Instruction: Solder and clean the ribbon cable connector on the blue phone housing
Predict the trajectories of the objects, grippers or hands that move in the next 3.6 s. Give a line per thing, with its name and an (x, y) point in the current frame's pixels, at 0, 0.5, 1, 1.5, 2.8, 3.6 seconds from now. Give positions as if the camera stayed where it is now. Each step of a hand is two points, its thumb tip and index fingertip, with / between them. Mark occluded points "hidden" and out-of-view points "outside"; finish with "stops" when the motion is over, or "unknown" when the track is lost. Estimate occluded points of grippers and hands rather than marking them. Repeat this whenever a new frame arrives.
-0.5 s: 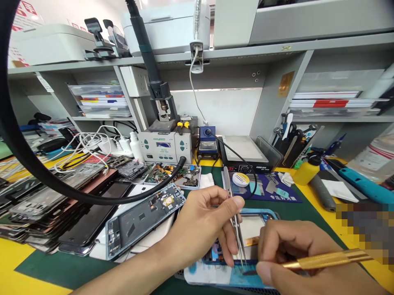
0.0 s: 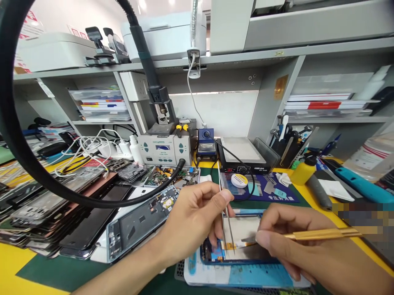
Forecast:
silver metal tweezers: (224, 209) (218, 204) (217, 191) (227, 212) (206, 195) (288, 209)
gold-handled craft knife: (308, 235) (277, 210) (289, 208) (303, 210) (271, 197) hidden
blue phone housing: (243, 239) (243, 239) (243, 239) (243, 239) (243, 239) (250, 273)
left hand: (234, 189)/(233, 211) (225, 184)/(230, 197) (230, 191)/(228, 207) (258, 227)/(238, 242) (220, 171)/(225, 182) (282, 250)/(272, 204)
right hand: (250, 235)/(266, 251) (248, 215)/(250, 234) (261, 213)/(252, 220) (276, 211)/(259, 215) (266, 197)/(267, 192) (265, 231)/(270, 246)

